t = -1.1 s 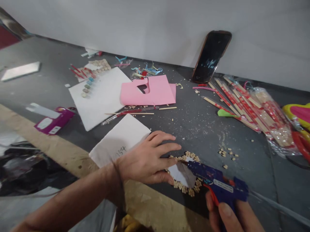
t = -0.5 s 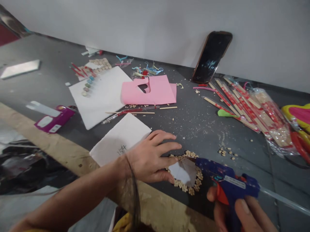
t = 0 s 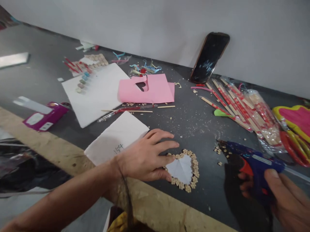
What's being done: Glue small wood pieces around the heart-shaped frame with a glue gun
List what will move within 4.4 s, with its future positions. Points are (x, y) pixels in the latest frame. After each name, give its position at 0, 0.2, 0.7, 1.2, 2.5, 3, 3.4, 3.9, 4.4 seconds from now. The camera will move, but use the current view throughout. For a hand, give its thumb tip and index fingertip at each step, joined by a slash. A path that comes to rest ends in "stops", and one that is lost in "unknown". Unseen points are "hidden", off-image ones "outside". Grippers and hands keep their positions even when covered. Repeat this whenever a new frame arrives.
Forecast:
blue hot glue gun: (256, 164) (253, 163) (244, 159) stops

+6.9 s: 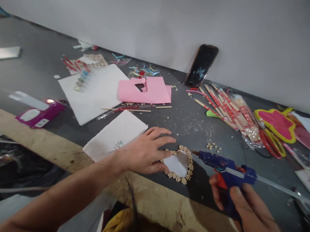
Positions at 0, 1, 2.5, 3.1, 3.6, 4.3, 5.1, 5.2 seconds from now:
blue hot glue gun: (230, 174) (212, 170) (235, 154) stops
right hand: (227, 183)/(218, 182) (208, 183)/(204, 184) unknown

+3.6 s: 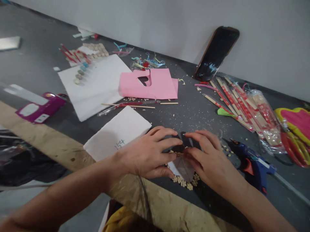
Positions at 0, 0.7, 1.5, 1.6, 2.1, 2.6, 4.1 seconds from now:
left hand: (176, 178)/(174, 158) (176, 178)/(175, 158) (176, 178)/(175, 157) (175, 178)/(175, 157) (176, 178)/(175, 158) (176, 180)/(175, 157) (174, 165)/(174, 159)
right hand: (190, 153)/(186, 153) (189, 152)/(185, 152) (189, 153)/(184, 152) (189, 153)/(184, 151) (188, 152)/(184, 153) (188, 154)/(182, 152) (187, 155)/(178, 155)

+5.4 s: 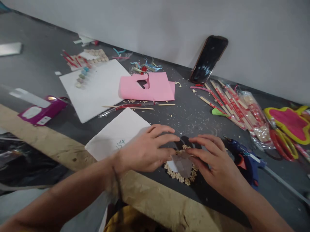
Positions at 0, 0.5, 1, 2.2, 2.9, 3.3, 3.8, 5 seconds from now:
left hand: (170, 156)/(174, 153) (172, 150)/(169, 150) (174, 148)/(176, 147) (179, 156)/(178, 148) (191, 148)/(183, 153) (186, 158)/(188, 152) (202, 169)/(194, 162) (172, 150)/(174, 152)
right hand: (193, 155)/(186, 151) (195, 151)/(192, 148) (234, 164)/(230, 163) unknown

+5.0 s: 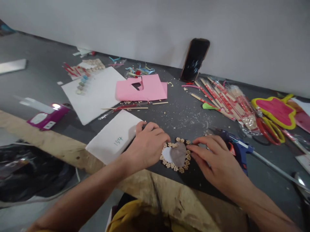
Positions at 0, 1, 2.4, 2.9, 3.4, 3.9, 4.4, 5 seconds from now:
left hand: (165, 141)/(168, 143) (164, 144)/(165, 146) (172, 151)/(173, 148) stops
right hand: (195, 152)/(188, 148) (176, 143)/(171, 142) (207, 146)/(200, 147) (221, 139)/(220, 148) (187, 141)/(177, 136) (186, 141)/(179, 136) (187, 140)/(180, 138) (180, 138)/(177, 137)

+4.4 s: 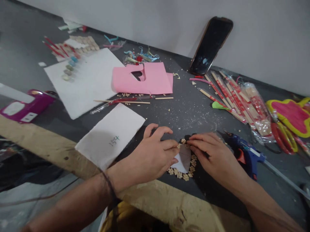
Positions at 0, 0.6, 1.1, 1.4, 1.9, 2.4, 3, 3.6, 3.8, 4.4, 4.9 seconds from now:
left hand: (177, 158)/(179, 152) (177, 159)/(180, 151) (178, 158)/(180, 151) (178, 159)/(179, 151) (177, 158)/(179, 151) (177, 160)/(179, 152) (165, 144)/(178, 144) (168, 143)/(183, 142) (162, 139)/(173, 140) (169, 149)/(170, 148) (165, 154)/(171, 147)
right hand: (194, 145)/(186, 142) (187, 142)/(182, 140) (187, 143)/(183, 140) (186, 145)/(181, 141) (188, 147)/(183, 140) (187, 145)/(182, 141) stops

